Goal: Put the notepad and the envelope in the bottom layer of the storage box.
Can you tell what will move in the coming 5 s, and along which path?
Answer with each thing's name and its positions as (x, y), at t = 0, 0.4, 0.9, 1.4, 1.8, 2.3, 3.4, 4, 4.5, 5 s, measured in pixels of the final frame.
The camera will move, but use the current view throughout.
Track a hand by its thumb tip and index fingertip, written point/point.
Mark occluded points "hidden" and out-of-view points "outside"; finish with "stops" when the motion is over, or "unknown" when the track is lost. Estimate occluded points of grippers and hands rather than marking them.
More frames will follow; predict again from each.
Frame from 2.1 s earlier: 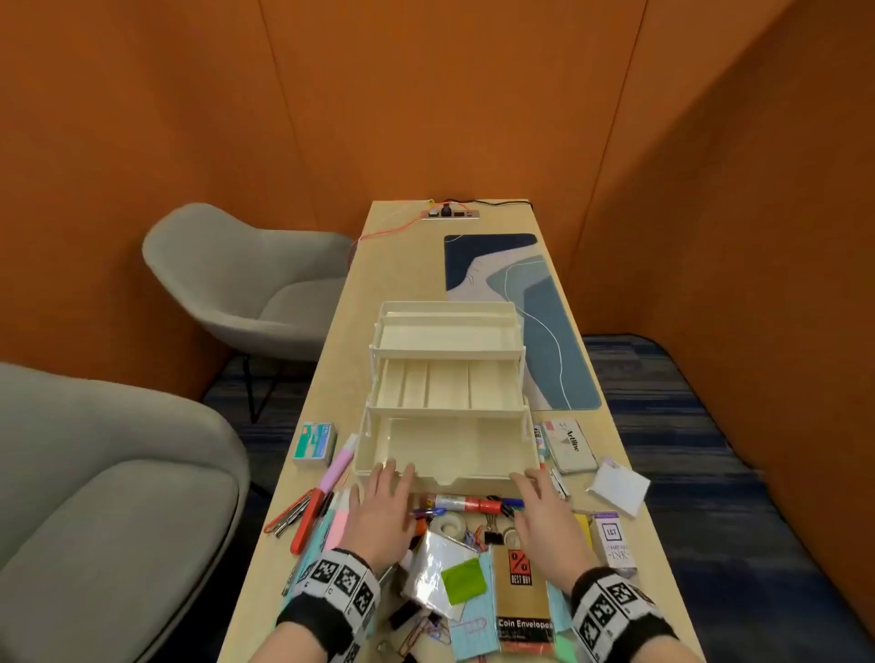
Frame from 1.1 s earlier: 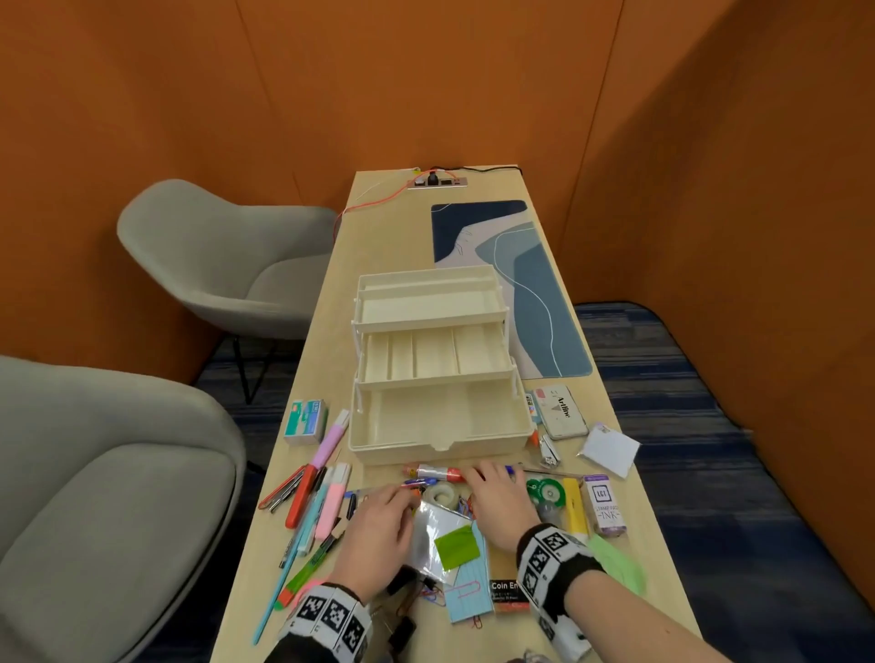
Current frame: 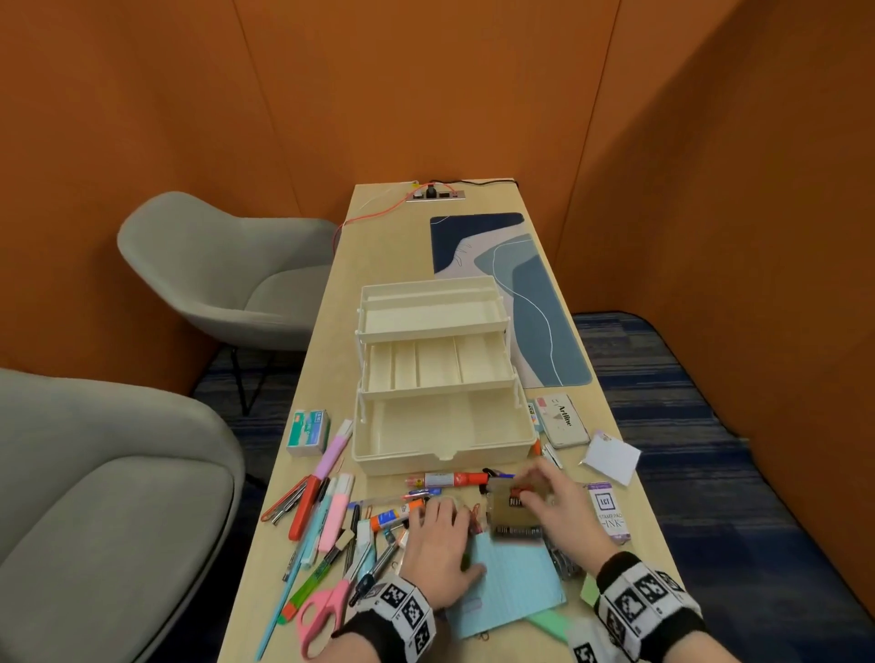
brown coin envelope pack: (514, 509) (554, 500) (567, 511) (547, 499) (537, 493) (529, 471) (479, 470) (479, 432) (412, 415) (383, 426)
light blue lined notepad: (505, 584) (500, 575) (452, 474) (418, 418) (423, 422) (427, 412) (427, 417) (413, 419) (427, 423) (427, 423)
left hand: (484, 557)/(467, 511) (481, 538)/(469, 518) (444, 448)/(435, 448) (400, 434)/(406, 418) (396, 427)/(413, 418) (473, 425)/(459, 455) (437, 429)/(411, 456) (419, 429)/(406, 448) (338, 479)/(350, 475) (343, 489)/(352, 487)
right hand: (520, 496)/(514, 485) (582, 497)/(583, 461) (581, 486)/(567, 483) (548, 511)/(546, 483) (545, 503)/(543, 491) (553, 489)/(554, 475) (505, 452)/(493, 456) (507, 424)/(493, 423) (429, 420)/(426, 410) (410, 425)/(394, 413)

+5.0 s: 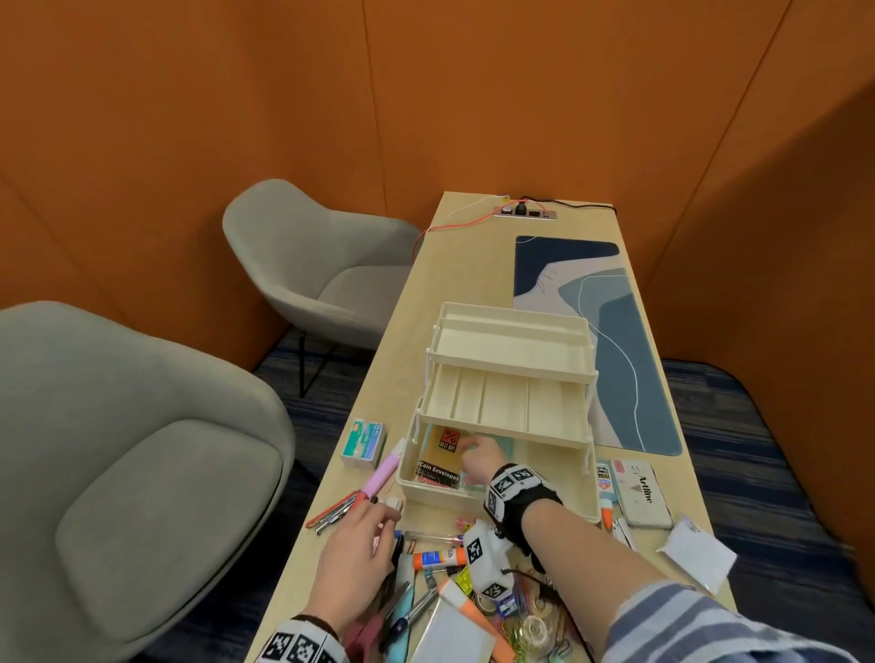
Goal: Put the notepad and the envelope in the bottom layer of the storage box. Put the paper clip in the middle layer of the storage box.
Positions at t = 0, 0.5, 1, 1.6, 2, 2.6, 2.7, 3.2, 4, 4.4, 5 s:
bunch of colorful paper clips: hidden (538, 632) (538, 632) (538, 632) (525, 642) (601, 598) (613, 605) (635, 631) hidden hidden hidden
left hand: (394, 522)/(403, 522) (426, 542)/(438, 542) (477, 564)/(483, 543) (500, 593)/(511, 580) (471, 582)/(480, 568) (526, 639)/(529, 585) (524, 654)/(526, 593) (504, 620)/(520, 612) outside (514, 662)/(546, 649) (516, 660)/(540, 647)
right hand: (471, 462)/(454, 443) (508, 468)/(491, 457) (576, 590)/(559, 585) (564, 626)/(546, 605) (520, 596)/(518, 576) (609, 580)/(596, 557) (623, 585)/(601, 562) (619, 568)/(625, 591) (596, 649)/(578, 633) (582, 619)/(579, 619) (557, 599)/(564, 589)

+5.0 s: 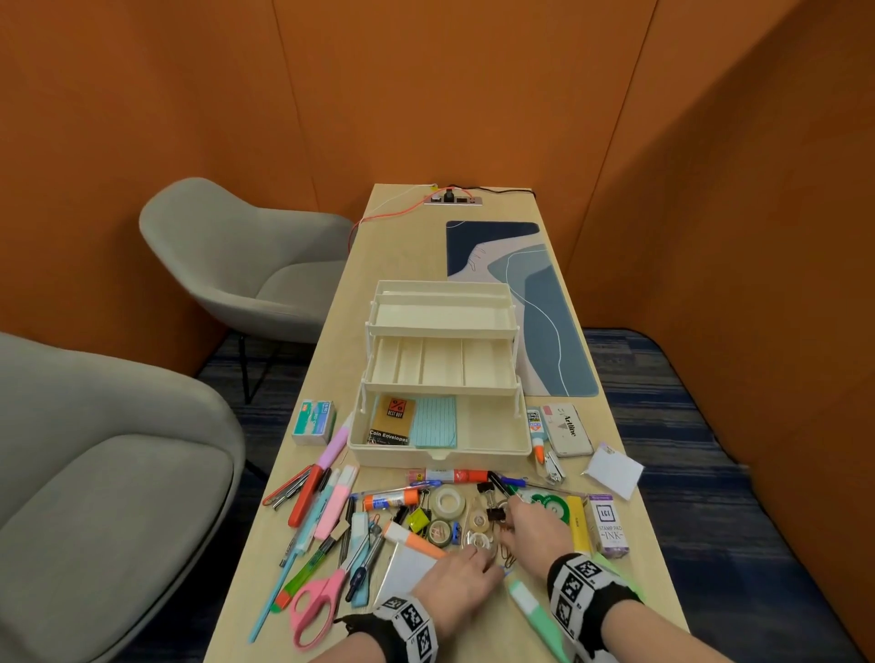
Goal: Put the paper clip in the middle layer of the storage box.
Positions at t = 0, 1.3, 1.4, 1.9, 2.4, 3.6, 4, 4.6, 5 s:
bunch of colorful paper clips: hidden (541, 524) (541, 521) (434, 372) (419, 362) (394, 365) (400, 361) (408, 361) (411, 362)
left hand: (469, 579)/(488, 566) (384, 350)/(394, 345) (389, 352)/(398, 347) (354, 359)/(364, 354) (346, 410)/(356, 404) (350, 455)/(363, 458) (380, 384)/(387, 370) (382, 369)/(399, 355) (406, 353)/(409, 352)
right hand: (500, 524)/(506, 515) (513, 497)/(526, 499) (513, 492)/(523, 495) (426, 366)/(429, 373) (416, 320)/(419, 332) (418, 364)/(400, 361) (427, 366)/(404, 353) (525, 455)/(505, 449) (524, 472)/(507, 467)

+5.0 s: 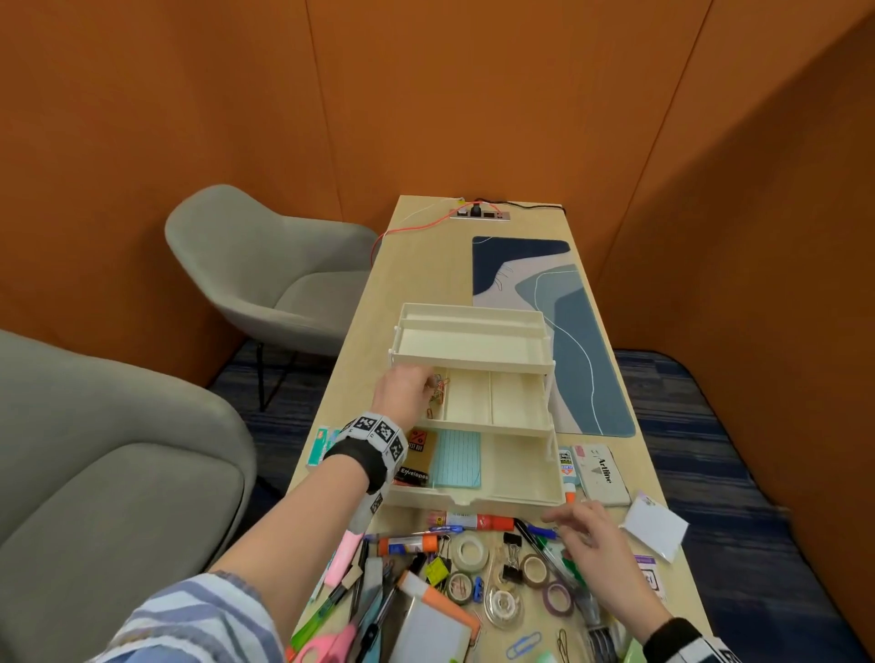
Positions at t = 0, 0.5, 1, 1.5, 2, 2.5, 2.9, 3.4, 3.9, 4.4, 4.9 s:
large blue paper clip: (522, 645) (522, 645) (522, 645) (522, 645) (522, 645) (516, 644) (511, 643) hidden hidden hidden (529, 531)
left hand: (431, 385)/(434, 383) (408, 398)/(417, 375) (420, 379)/(425, 369) (431, 408)/(445, 386) outside/(500, 651) outside (476, 595)/(487, 589) (456, 582)/(465, 573) (452, 587)/(453, 577) (450, 562)/(453, 565) (431, 393)/(429, 390)
right hand: (558, 531)/(541, 525) (572, 542)/(552, 535) (575, 555)/(556, 547) (592, 578)/(572, 572) outside outside (526, 639)/(510, 615) (559, 584)/(547, 589) (546, 626)/(558, 610) (559, 619)/(554, 611) (515, 511)/(510, 521)

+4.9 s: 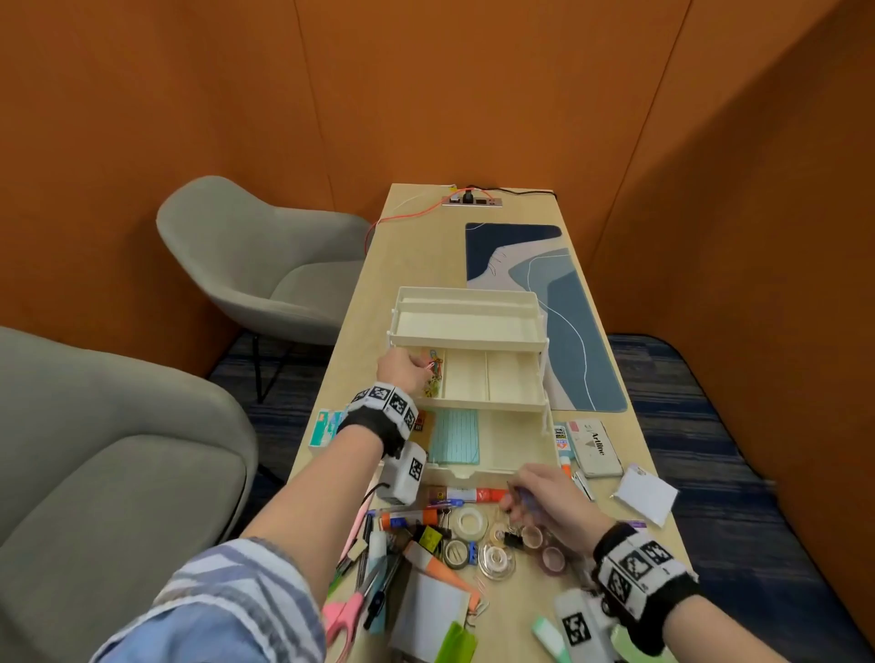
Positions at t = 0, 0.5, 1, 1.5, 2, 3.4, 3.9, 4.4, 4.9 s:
large blue paper clip: (526, 499) (446, 371) hidden hidden hidden hidden hidden hidden hidden
pink paper clip: (480, 607) (480, 607) (480, 607) (481, 612) (483, 617) (481, 634) hidden hidden hidden
left hand: (429, 373)/(427, 371) (389, 391)/(396, 388) (452, 537)/(452, 532) (456, 553)/(457, 545) (463, 547)/(458, 549) (448, 556)/(452, 556) (421, 376)/(427, 371) (370, 433)/(381, 424) (360, 473)/(371, 464)
right hand: (513, 481)/(508, 490) (451, 358)/(437, 358) (482, 501)/(470, 505) (493, 598)/(473, 576) (505, 603)/(480, 591) (492, 606)/(483, 596) (500, 600)/(483, 593) (461, 398)/(458, 406) (436, 358)/(434, 355)

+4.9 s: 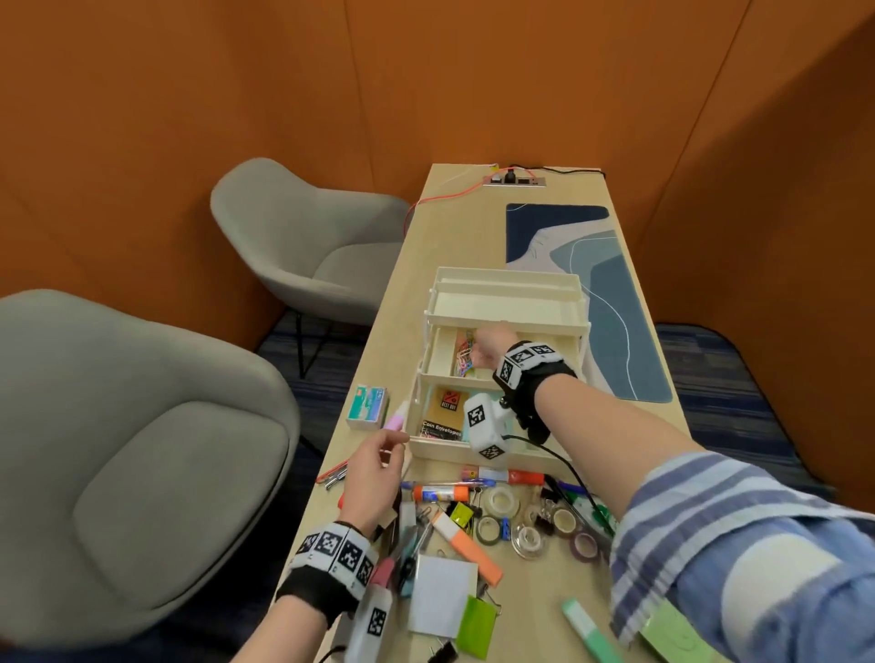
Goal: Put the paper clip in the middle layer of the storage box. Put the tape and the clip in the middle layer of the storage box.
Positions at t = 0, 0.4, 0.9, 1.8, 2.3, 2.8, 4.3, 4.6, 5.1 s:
small blue clip: (506, 529) (506, 529) (506, 529) (510, 525) (488, 438) (455, 266) (450, 284) stops
left hand: (395, 446)/(405, 438) (433, 467)/(441, 462) (461, 509)/(471, 506) (513, 523)/(518, 506) (505, 443)/(504, 433) (466, 267)/(459, 268) (477, 554)/(487, 557) (479, 548)/(489, 551) (466, 556)/(475, 559)
right hand: (472, 338)/(470, 335) (473, 361)/(470, 369) (544, 494)/(527, 498) (623, 532)/(607, 518) (555, 520)/(547, 505) (579, 532)/(572, 524) (585, 558)/(577, 548) (569, 553)/(563, 526) (555, 520)/(534, 494)

